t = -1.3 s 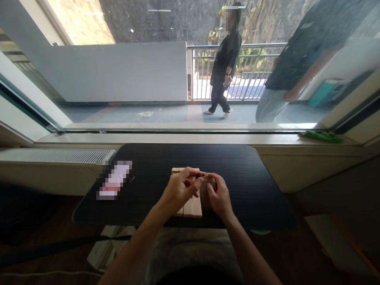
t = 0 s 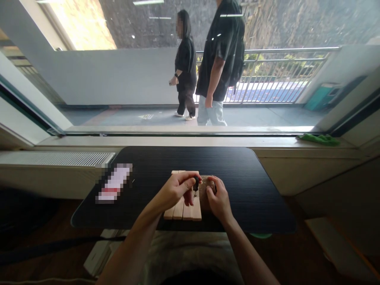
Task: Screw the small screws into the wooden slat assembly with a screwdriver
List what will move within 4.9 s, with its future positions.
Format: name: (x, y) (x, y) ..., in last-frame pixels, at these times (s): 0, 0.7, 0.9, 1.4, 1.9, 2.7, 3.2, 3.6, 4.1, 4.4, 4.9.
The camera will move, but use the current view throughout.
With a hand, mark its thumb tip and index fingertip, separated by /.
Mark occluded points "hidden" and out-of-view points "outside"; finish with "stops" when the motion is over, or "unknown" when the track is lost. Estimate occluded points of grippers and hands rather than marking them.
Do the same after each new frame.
left hand: (200, 179)/(201, 182) (202, 176)/(197, 174) (201, 177)/(195, 177) (198, 180)/(198, 173) (196, 180)/(201, 173) (195, 178)/(200, 173) (197, 179)/(202, 176) (201, 178)/(201, 176) (201, 179)/(202, 178) (199, 178)/(201, 174) (200, 178)/(195, 175)

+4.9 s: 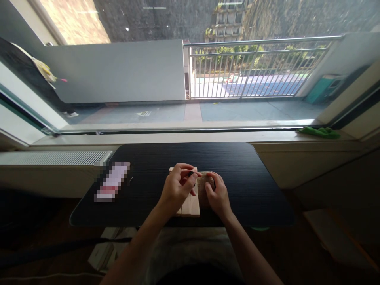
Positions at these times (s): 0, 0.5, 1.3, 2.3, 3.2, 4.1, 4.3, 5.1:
left hand: (197, 174)/(193, 171) (196, 175)/(193, 171) (194, 176)/(198, 170) (196, 175)/(200, 173) (196, 174)/(200, 174) (199, 172)/(193, 173) (198, 174)/(194, 172) (195, 174)/(197, 171)

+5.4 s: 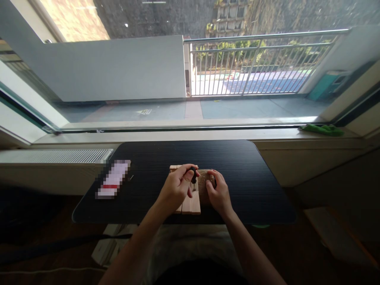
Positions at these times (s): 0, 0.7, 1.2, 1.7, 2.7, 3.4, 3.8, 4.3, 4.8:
left hand: (194, 170)/(199, 170) (197, 170)/(200, 172) (197, 169)/(200, 173) (202, 171)/(203, 172) (199, 173)/(201, 168) (198, 177)/(194, 173) (197, 177)/(197, 174) (202, 177)/(199, 174) (200, 174)/(201, 173)

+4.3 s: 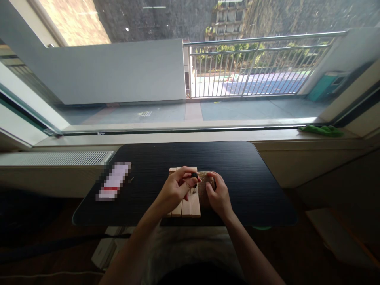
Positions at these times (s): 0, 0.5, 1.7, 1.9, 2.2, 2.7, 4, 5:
left hand: (202, 179)/(199, 176) (200, 176)/(201, 175) (196, 179)/(195, 176) (198, 182)/(199, 178) (195, 180)/(199, 172) (194, 178)/(196, 167) (197, 172)/(200, 172) (195, 174)/(197, 174)

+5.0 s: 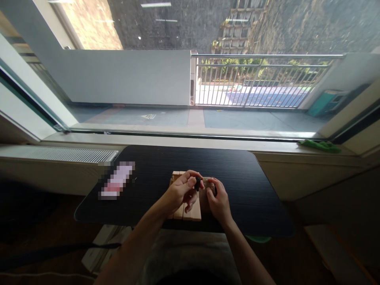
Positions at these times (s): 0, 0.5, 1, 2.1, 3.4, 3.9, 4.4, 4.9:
left hand: (198, 178)/(200, 179) (200, 177)/(200, 179) (206, 177)/(208, 175) (200, 180)/(199, 176) (202, 179)/(200, 178) (203, 178)/(202, 181) (204, 180)/(206, 181) (201, 178)/(196, 180)

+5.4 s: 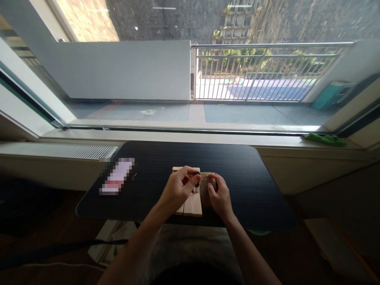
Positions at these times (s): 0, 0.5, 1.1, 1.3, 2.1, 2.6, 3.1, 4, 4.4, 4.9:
left hand: (202, 176)/(200, 174) (204, 178)/(202, 176) (207, 182)/(207, 184) (202, 176)/(202, 180) (202, 172)/(201, 176) (202, 171)/(201, 176) (202, 170)/(205, 178) (203, 169)/(204, 176) (207, 175)/(198, 178) (202, 173)/(201, 175)

